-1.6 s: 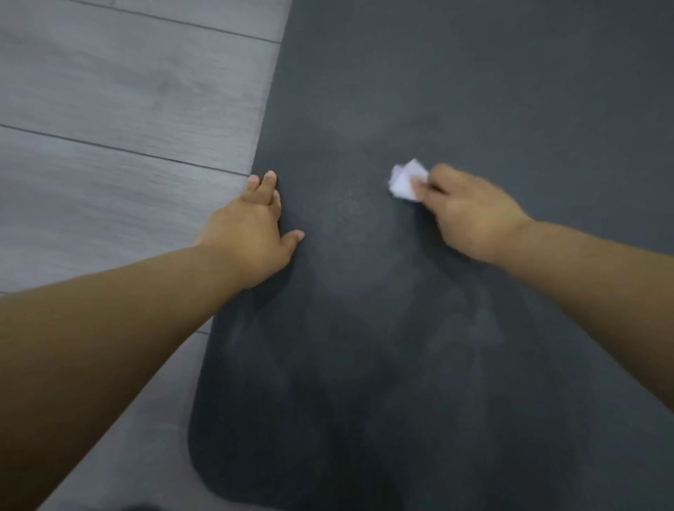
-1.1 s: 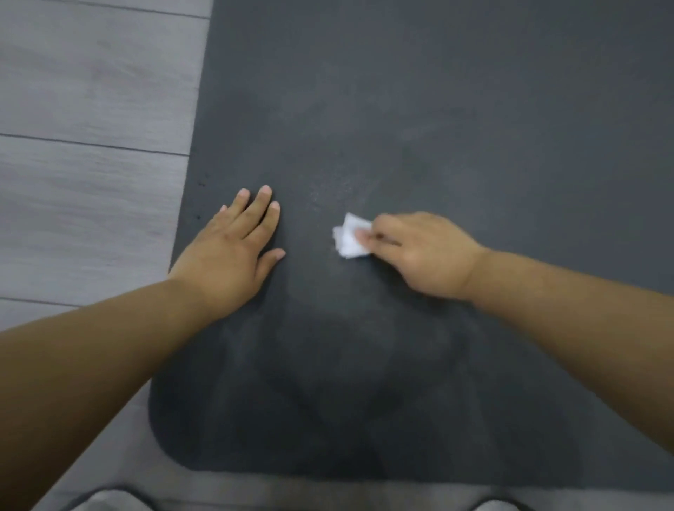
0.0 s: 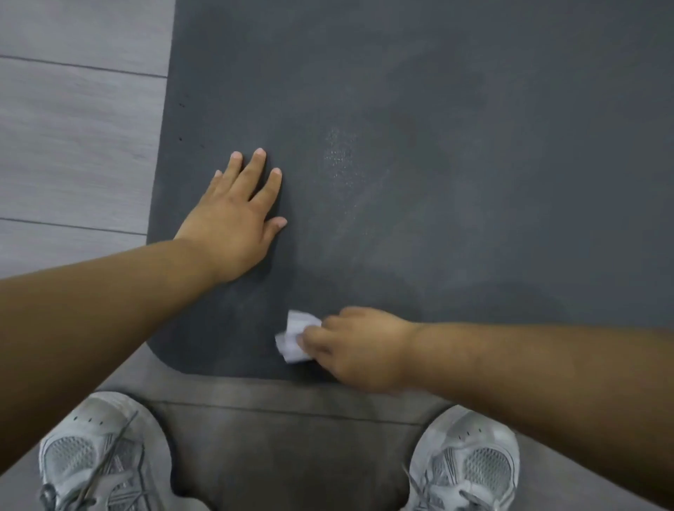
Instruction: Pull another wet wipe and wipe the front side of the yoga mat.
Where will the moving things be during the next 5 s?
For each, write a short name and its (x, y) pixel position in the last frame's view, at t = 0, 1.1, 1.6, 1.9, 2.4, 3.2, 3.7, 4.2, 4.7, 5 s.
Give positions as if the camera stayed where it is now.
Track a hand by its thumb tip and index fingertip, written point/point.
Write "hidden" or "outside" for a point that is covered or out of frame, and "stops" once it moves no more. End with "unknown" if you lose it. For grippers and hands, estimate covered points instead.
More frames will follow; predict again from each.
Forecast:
folded white wet wipe: (300, 337) (375, 316) (531, 324) (403, 323) (386, 253) (602, 150) (594, 111) (578, 76) (562, 32) (428, 137)
left hand: (285, 215)/(274, 163) (371, 233)/(369, 186) (398, 218)/(388, 173) (383, 216)/(394, 169) (370, 194)/(365, 133) (372, 156)/(360, 100) (373, 157)/(361, 107) (376, 136)/(364, 85) stops
right hand: (324, 359)/(326, 352) (381, 347)/(372, 329) (513, 352)/(528, 319) (418, 329)/(419, 322) (406, 269)/(397, 267) (602, 181)/(614, 146) (589, 143)/(592, 98) (574, 103)/(577, 72) (563, 70)/(566, 38) (472, 146)/(438, 138)

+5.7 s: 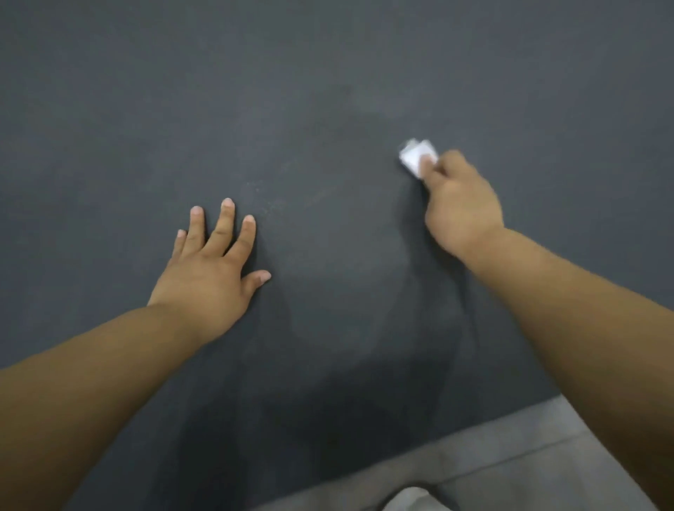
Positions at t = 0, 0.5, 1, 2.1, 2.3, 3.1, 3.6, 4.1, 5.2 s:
folded white wet wipe: (420, 158) (439, 217) (427, 285) (586, 342) (477, 341) (546, 284) (460, 266) (399, 252) (372, 187)
left hand: (266, 264)/(247, 208) (271, 280)/(258, 225) (293, 313)/(285, 255) (356, 328)/(345, 282) (404, 309)/(399, 251) (439, 274)/(438, 206) (427, 248)/(436, 195) (365, 215)/(365, 138) (331, 201)/(328, 113)
right hand: (439, 188)/(428, 158) (454, 248)/(443, 219) (444, 311)/(431, 281) (583, 365)/(581, 351) (476, 383)/(472, 347) (555, 309)/(542, 299) (490, 293)/(471, 282) (429, 277)/(416, 266) (404, 218)/(384, 196)

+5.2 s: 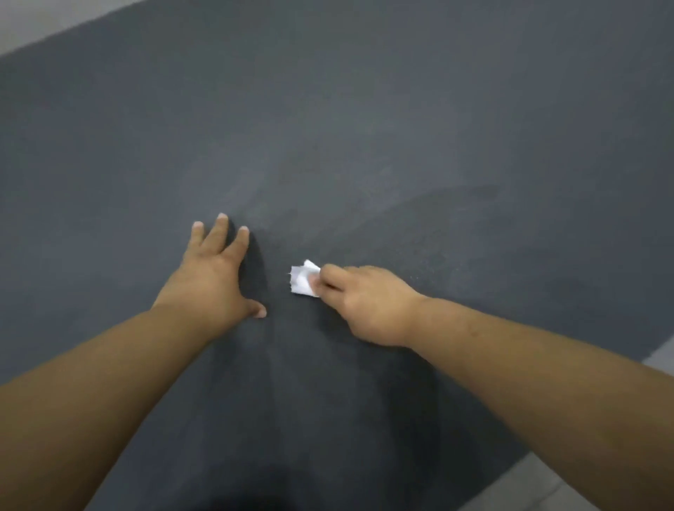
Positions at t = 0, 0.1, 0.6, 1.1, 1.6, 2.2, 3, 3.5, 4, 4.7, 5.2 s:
folded white wet wipe: (307, 279) (348, 227) (311, 199) (276, 219) (334, 234) (423, 184) (474, 128) (510, 162) (542, 186) (487, 318) (512, 314)
left hand: (269, 310)/(245, 224) (265, 311)/(234, 227) (265, 306)/(239, 227) (261, 308)/(237, 227) (271, 297)/(233, 226) (363, 253)/(360, 173) (357, 257)/(357, 172) (386, 259)/(384, 202) (425, 286)/(394, 215) (419, 284)/(391, 217) (456, 315)/(448, 269)
right hand: (346, 301)/(322, 282) (374, 248)/(359, 233) (335, 216)/(315, 197) (301, 223)/(283, 209) (372, 263)/(351, 238) (448, 201)/(438, 189) (495, 155)/(478, 130) (525, 186)/(505, 156) (548, 202)/(540, 184) (510, 330)/(488, 325) (532, 346)/(504, 316)

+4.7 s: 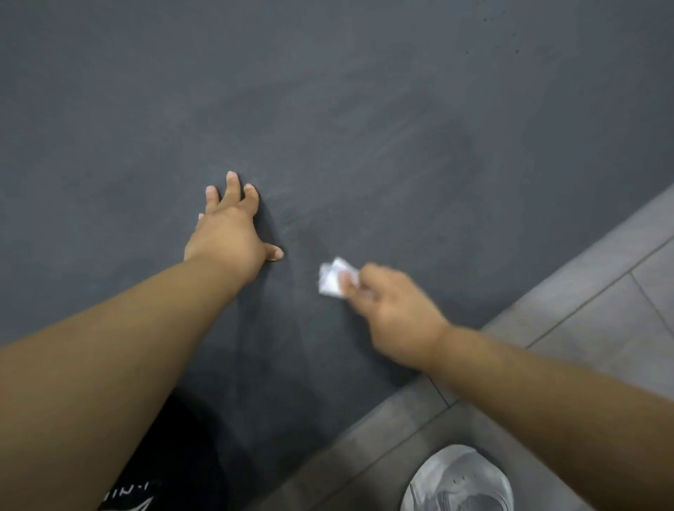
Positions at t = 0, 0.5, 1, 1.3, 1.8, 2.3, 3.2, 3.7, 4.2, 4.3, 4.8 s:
folded white wet wipe: (339, 278) (370, 273) (468, 257) (372, 357) (397, 326) (438, 266) (556, 130) (517, 110) (461, 77) (356, 140) (336, 109)
left hand: (278, 248)/(246, 179) (308, 276)/(304, 229) (307, 278)/(304, 236) (312, 281)/(305, 236) (368, 274)/(361, 230) (389, 252)/(367, 221) (411, 239)/(414, 174) (334, 213)/(306, 128) (334, 211)/(308, 127) (332, 211)/(309, 127) (300, 196)/(265, 108)
right hand: (354, 289)/(347, 285) (382, 303)/(368, 275) (470, 280)/(465, 270) (379, 366)/(383, 363) (417, 332)/(414, 334) (458, 289)/(443, 266) (556, 155)/(562, 116) (513, 140)/(520, 98) (464, 109)/(460, 64) (371, 165)/(351, 138) (354, 131)/(337, 115)

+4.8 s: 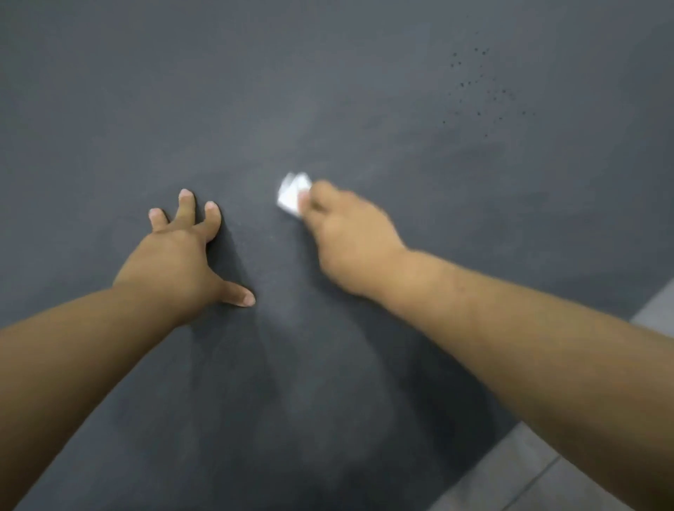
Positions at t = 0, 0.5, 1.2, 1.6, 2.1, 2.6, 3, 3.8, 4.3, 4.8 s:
folded white wet wipe: (296, 195) (289, 126) (352, 263) (465, 311) (587, 244) (651, 176) (600, 212) (639, 124) (628, 84) (590, 60)
left hand: (256, 297)/(215, 195) (255, 296)/(216, 196) (249, 294)/(211, 200) (350, 285)/(334, 221) (451, 248)/(434, 141) (439, 248)/(425, 141) (446, 249)/(426, 147) (455, 237)/(425, 146) (448, 238)/(432, 143) (382, 200)/(357, 122)
right hand: (317, 220)/(298, 198) (306, 154)/(285, 120) (396, 293)/(371, 272) (493, 361)/(468, 321) (596, 283)/(578, 263) (652, 203)/(643, 196) (627, 248)/(607, 223) (637, 158)/(635, 125) (641, 109)/(629, 95) (603, 88)/(590, 69)

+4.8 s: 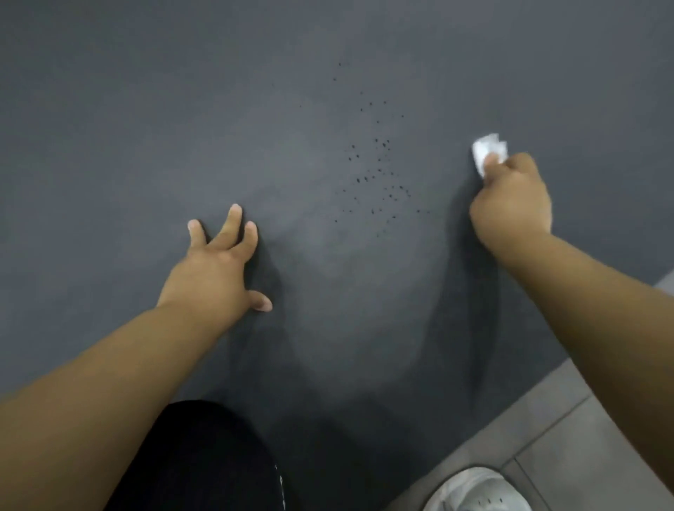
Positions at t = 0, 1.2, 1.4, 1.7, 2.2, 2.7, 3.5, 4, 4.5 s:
folded white wet wipe: (490, 155) (408, 90) (235, 222) (439, 104) (592, 223) (544, 286) outside (604, 220) outside
left hand: (272, 300)/(253, 217) (247, 293)/(201, 206) (243, 294)/(202, 208) (241, 295)/(199, 210) (400, 307)/(403, 247) (429, 306)/(403, 259) (497, 239)/(497, 175) (494, 237)/(501, 157) (497, 237)/(502, 159)
right hand: (497, 189)/(493, 160) (411, 127)/(416, 91) (255, 236)/(233, 217) (452, 141)/(449, 100) (595, 249)/(595, 220) (561, 285)/(566, 276) outside (613, 244)/(600, 229) outside

